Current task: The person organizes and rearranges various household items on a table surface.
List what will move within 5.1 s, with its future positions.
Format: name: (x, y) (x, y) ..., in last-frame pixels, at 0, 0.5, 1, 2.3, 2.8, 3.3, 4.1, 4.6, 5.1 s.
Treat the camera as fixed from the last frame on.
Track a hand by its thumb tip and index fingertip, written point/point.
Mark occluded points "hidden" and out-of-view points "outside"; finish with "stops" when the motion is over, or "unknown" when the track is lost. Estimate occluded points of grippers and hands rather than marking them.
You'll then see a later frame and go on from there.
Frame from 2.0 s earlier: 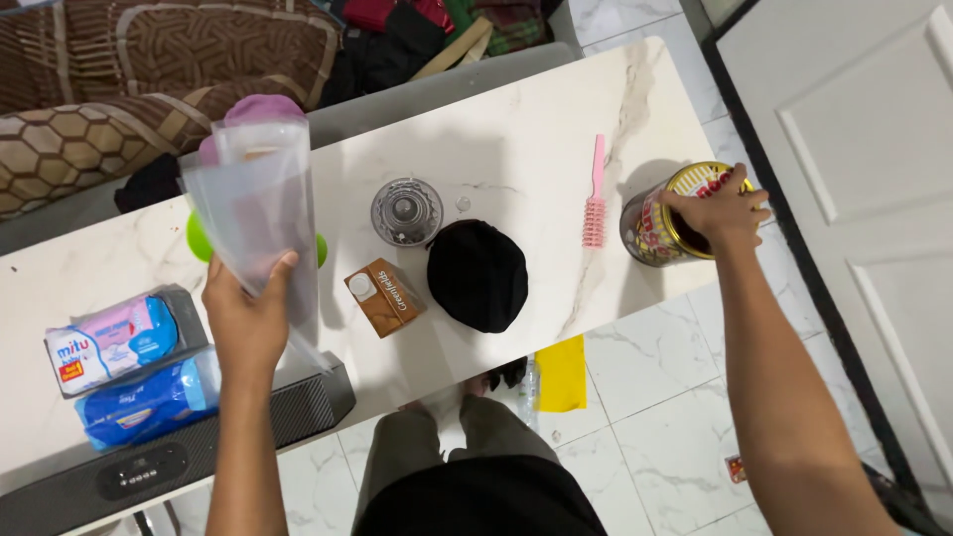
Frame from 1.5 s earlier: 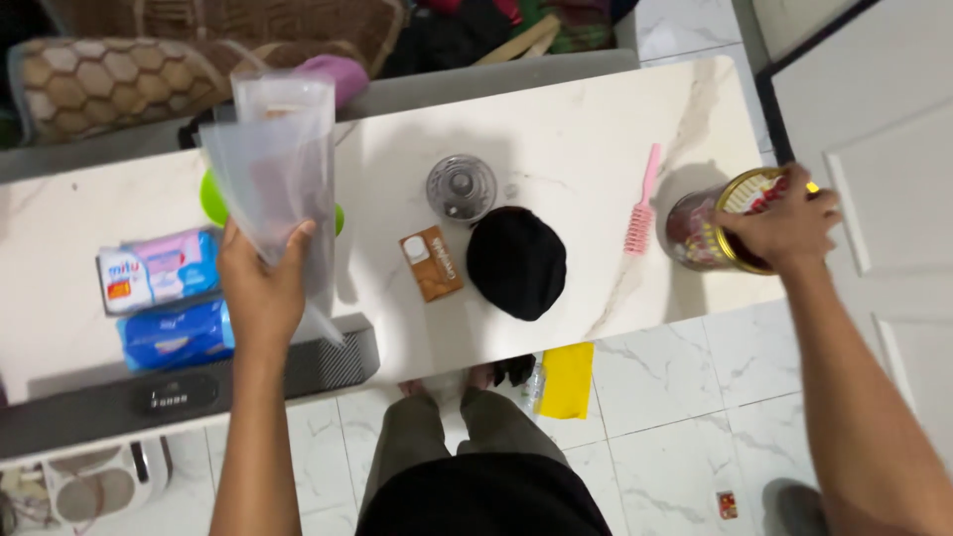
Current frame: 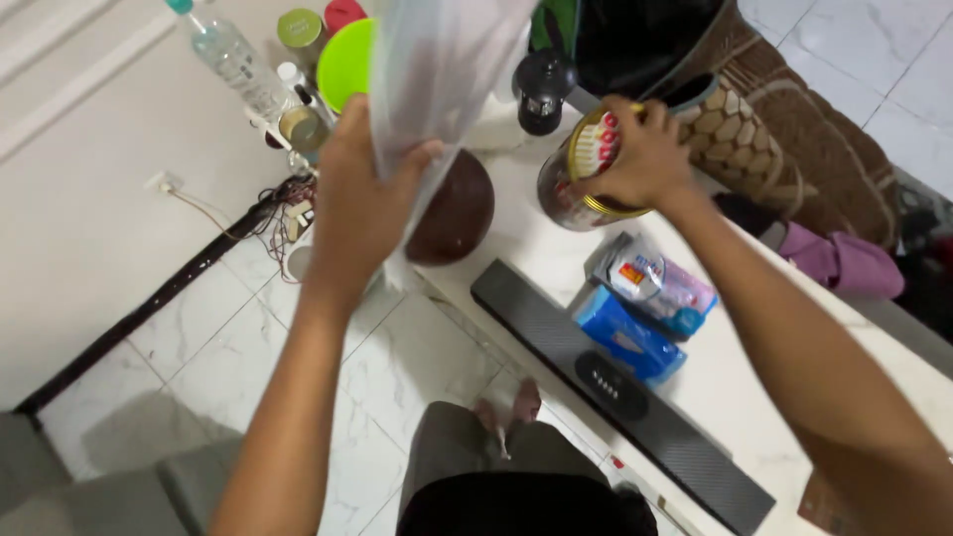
round Tango wafer tin: (593, 167) (541, 171) (545, 179) (463, 131) stops
bunch of translucent plastic bags: (439, 82) outside outside (698, 139) (905, 509) (945, 509) outside outside outside
lime green plastic container: (351, 67) outside outside (641, 72) (875, 439) (910, 451) outside outside outside
brown Greenfields milk carton: (823, 503) (823, 503) (823, 503) (823, 503) (823, 503) (844, 514) outside outside outside
left hand: (436, 150)/(410, 107) (347, 4)/outside outside (631, 186)/(633, 117) (838, 522)/(864, 483) (896, 531)/(894, 489) outside outside outside
right hand: (573, 201)/(607, 98) (499, 181)/(531, 108) (532, 152)/(548, 163) (764, 388)/(742, 368) outside (851, 529)/outside outside outside outside

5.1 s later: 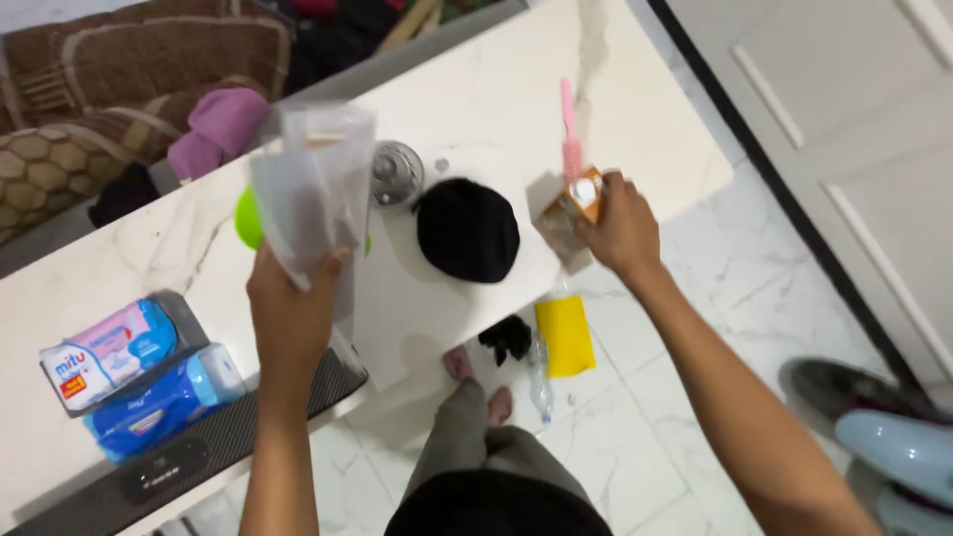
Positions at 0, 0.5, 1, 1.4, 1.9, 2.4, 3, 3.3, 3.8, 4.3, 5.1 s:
bunch of translucent plastic bags: (316, 194) (346, 192) (354, 209) (329, 218) (182, 281) (103, 353) outside outside outside outside outside
lime green plastic container: (253, 217) (282, 208) (292, 222) (265, 241) (116, 330) (41, 419) outside outside outside outside outside
brown Greenfields milk carton: (575, 208) (605, 244) stops
pink hairbrush: (570, 134) (570, 134) (584, 136) (475, 159) (453, 100) (388, 152) (297, 190) (190, 272) (98, 285) (74, 285) (108, 306)
left hand: (342, 260)/(316, 234) (362, 244)/(338, 222) (374, 250)/(356, 239) (355, 259)/(333, 246) (240, 315)/(218, 309) (180, 378)/(157, 376) outside outside outside outside outside
right hand: (576, 219)/(604, 183) (590, 180)/(617, 173) (580, 161)/(587, 152) (492, 185)/(492, 169) (449, 137)/(447, 126) (408, 176)/(413, 157) (300, 230)/(304, 222) (185, 307)/(187, 300) (124, 322)/(127, 307) (107, 296)/(94, 276) (95, 348)/(91, 333)

